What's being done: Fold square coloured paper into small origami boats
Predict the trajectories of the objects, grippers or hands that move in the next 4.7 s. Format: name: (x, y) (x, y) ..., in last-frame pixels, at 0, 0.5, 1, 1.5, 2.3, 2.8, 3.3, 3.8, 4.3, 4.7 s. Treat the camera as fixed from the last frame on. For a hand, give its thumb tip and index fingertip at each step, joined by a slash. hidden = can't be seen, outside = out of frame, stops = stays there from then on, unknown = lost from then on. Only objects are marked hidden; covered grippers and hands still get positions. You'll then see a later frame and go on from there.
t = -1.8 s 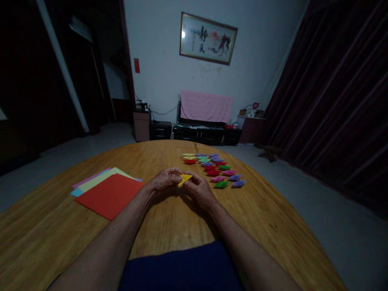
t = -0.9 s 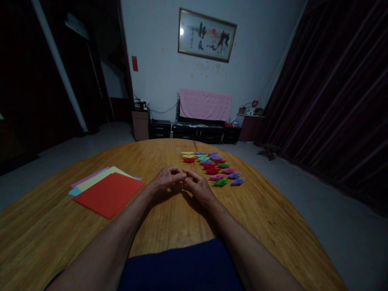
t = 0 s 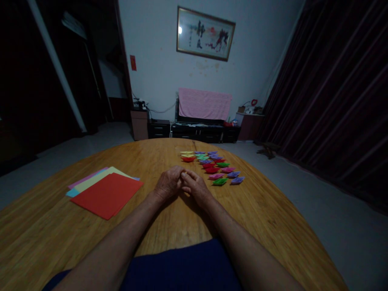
yellow origami paper boat: (184, 175) (187, 175) (185, 176) (185, 178) (184, 181) (184, 181) (182, 180) (182, 180) (181, 181) (179, 185)
left hand: (183, 177)/(186, 176) (184, 179)/(189, 175) (186, 178)/(186, 179) (185, 177)/(184, 179) (183, 181)/(181, 182) (184, 181)/(182, 183) (183, 182)/(182, 182) (182, 181)/(181, 182) (178, 181)/(180, 182) (178, 184)/(180, 186)
right hand: (181, 174)/(179, 173) (184, 179)/(184, 170) (181, 181)/(181, 172) (179, 182)/(180, 175) (179, 183)/(181, 191) (181, 183)/(181, 190) (179, 183)/(178, 189) (180, 185)/(179, 190) (180, 184)/(178, 187) (180, 184)/(177, 184)

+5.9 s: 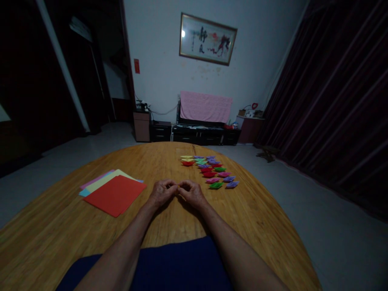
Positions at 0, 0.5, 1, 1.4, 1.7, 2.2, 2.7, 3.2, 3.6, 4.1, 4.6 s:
left hand: (177, 187)/(178, 190) (176, 184)/(178, 187) (175, 181)/(176, 184) (173, 178)/(174, 181) (173, 177)/(173, 179) (173, 177)/(173, 179) (175, 177)/(173, 176) (180, 182)/(176, 174) (181, 184)/(178, 176) (182, 188)/(183, 181) (180, 191)/(183, 182)
right hand: (177, 188)/(178, 189) (178, 186)/(179, 186) (181, 184)/(182, 182) (183, 182)/(180, 178) (183, 182)/(179, 180) (181, 184)/(179, 180) (181, 183)/(180, 180) stops

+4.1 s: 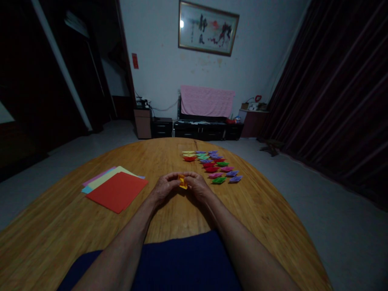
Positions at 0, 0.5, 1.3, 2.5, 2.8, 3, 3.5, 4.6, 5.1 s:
yellow origami paper boat: (182, 182) (183, 182) (177, 174) (177, 181) (177, 179) (177, 177) (179, 176) (180, 178) (181, 180)
left hand: (184, 183)/(185, 176) (182, 187)/(184, 177) (175, 175)/(175, 171) (177, 178)/(176, 176) (177, 175)/(174, 173) (176, 175)/(174, 172) unknown

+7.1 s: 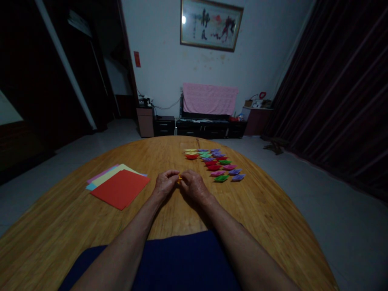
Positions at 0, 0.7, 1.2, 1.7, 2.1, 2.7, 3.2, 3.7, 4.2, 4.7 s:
right hand: (181, 180)/(178, 181) (183, 181)/(180, 184) (181, 179)/(180, 184) (181, 182)/(181, 187) (180, 181)/(181, 187) (178, 180)/(179, 182) (179, 180)/(180, 181) (180, 176)/(183, 174) stops

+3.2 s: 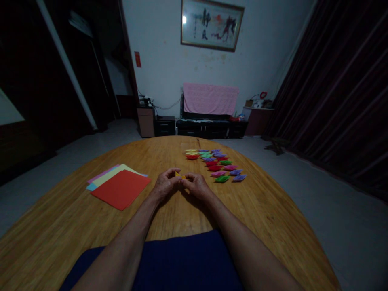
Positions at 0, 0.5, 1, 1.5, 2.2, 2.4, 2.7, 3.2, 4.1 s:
left hand: (184, 177)/(180, 171) (179, 173)/(176, 169) (179, 172)/(175, 169) (182, 173)/(179, 170) (186, 176)/(182, 173) (187, 175)/(184, 173) (184, 174)/(182, 173) (181, 175)/(183, 175) (182, 179)/(182, 182)
right hand: (179, 180)/(180, 181) (181, 176)/(184, 174) (181, 176)/(184, 177) (180, 176)/(184, 176) (183, 176)/(183, 175) (183, 175)/(184, 173) (183, 175)/(184, 174) (183, 175)/(183, 173) (183, 178)/(181, 180)

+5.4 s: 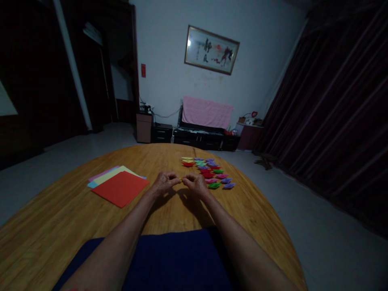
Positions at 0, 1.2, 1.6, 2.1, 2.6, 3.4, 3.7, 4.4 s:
yellow origami paper boat: (181, 180) (176, 187) (181, 185) (178, 177) (178, 188) (180, 185) (181, 182) (182, 182)
left hand: (182, 181)/(180, 183) (176, 188)/(176, 189) (180, 187)/(179, 188) (181, 183)/(178, 183) (173, 188)/(174, 187) (175, 187)/(176, 185) (176, 186)/(175, 183) (182, 187)/(183, 186)
right hand: (183, 180)/(183, 183) (179, 186)/(177, 186) (178, 188)/(179, 182) (178, 183)/(179, 182) (186, 189)/(182, 184) (182, 186)/(183, 179) stops

